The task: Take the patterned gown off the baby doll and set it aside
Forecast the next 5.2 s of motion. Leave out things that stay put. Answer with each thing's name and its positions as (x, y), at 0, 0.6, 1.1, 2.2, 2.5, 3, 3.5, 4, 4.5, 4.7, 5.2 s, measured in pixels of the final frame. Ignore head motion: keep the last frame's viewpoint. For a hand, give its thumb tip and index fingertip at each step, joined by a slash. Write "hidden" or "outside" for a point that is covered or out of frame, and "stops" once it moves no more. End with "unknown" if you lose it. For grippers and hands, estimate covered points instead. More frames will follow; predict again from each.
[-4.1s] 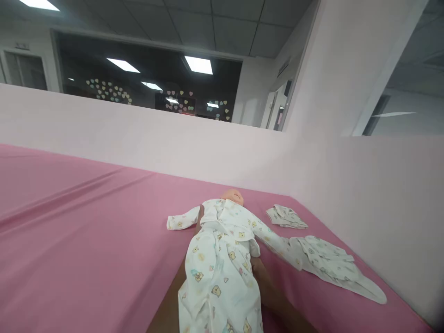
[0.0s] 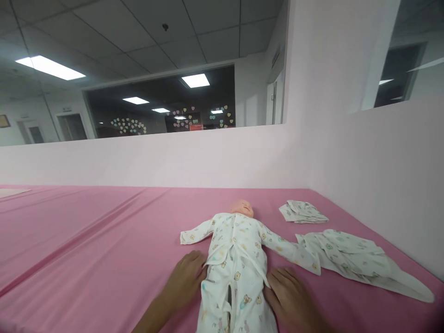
patterned long-sleeved baby gown: (236, 239) (242, 241) (244, 244) stops
left hand: (204, 264)/(204, 273) (231, 229)/(229, 239) (241, 217)/(235, 216) (236, 228)/(232, 229) (237, 229)/(230, 225) (232, 227)/(230, 222) (238, 230)/(235, 226) (235, 241)/(228, 241) (235, 240)/(229, 238) (236, 242)/(228, 242) (224, 242)/(231, 242)
right hand: (271, 279)/(269, 286) (254, 265)/(255, 275) (262, 250)/(261, 256) stops

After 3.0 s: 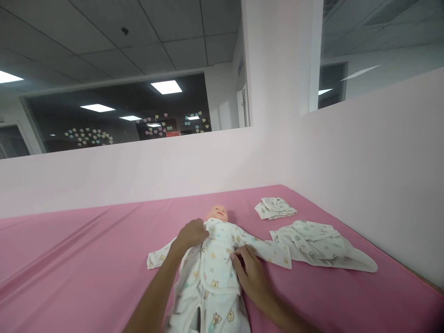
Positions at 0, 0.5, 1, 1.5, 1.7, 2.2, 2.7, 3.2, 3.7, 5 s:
patterned long-sleeved baby gown: (219, 252) (218, 251) (218, 251) (218, 251) (218, 252) (218, 251) (217, 250) (215, 237) (211, 234) (220, 241)
left hand: (203, 236)/(199, 232) (209, 238)/(205, 234) (205, 252)/(198, 253) (205, 251)/(198, 250) (206, 253)/(197, 255) (192, 255)/(202, 254) (214, 245)/(210, 255) (199, 241)/(202, 237) unknown
right hand: (234, 253)/(234, 260) (234, 253)/(234, 261) (234, 254)/(234, 262) (234, 254)/(235, 262) (234, 253)/(234, 261) (234, 253)/(234, 261) (230, 244)/(232, 251) (232, 239)/(226, 233) (225, 234)/(221, 232) (189, 246)/(187, 230)

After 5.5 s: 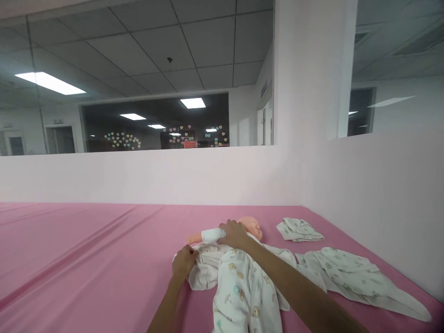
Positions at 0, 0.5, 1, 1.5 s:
baby doll with white cloth body: (241, 275) (245, 280) (247, 282) (244, 286)
patterned long-sleeved baby gown: (257, 259) (265, 264) (275, 271) (283, 282)
right hand: (220, 241)/(222, 231) (234, 242)/(233, 232) (321, 283)/(315, 275) (354, 264)/(351, 266)

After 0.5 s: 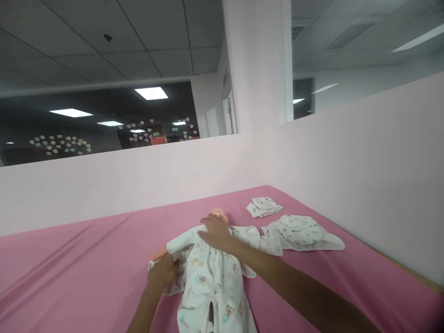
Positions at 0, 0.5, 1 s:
patterned long-sleeved baby gown: (235, 244) (243, 246) (251, 254)
right hand: (202, 233)/(203, 223) (278, 245)/(274, 240) (299, 223)/(298, 225)

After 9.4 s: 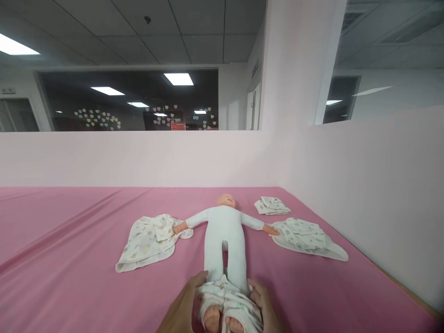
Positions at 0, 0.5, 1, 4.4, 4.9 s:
patterned long-sleeved baby gown: (151, 240) (151, 240) (151, 240) (151, 240) (160, 236)
patterned baby pants: (229, 303) (226, 324) outside (129, 264) (129, 264)
left hand: (213, 315)/(208, 273) (208, 316)/(206, 283) outside (124, 259)/(117, 255) (157, 245)/(155, 234)

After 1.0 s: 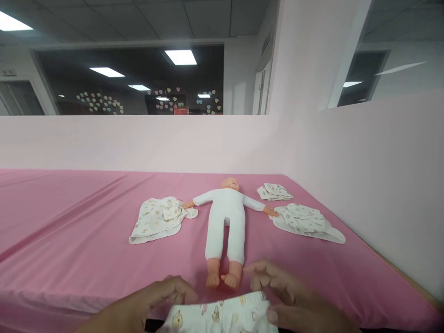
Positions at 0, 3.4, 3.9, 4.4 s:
patterned long-sleeved baby gown: (160, 218) (160, 218) (167, 215) (138, 214)
patterned baby pants: (219, 318) (140, 239) (141, 238) (113, 239)
left hand: (182, 323)/(185, 308) (136, 235)/(129, 231) (165, 223)/(163, 214) (151, 213)/(149, 211)

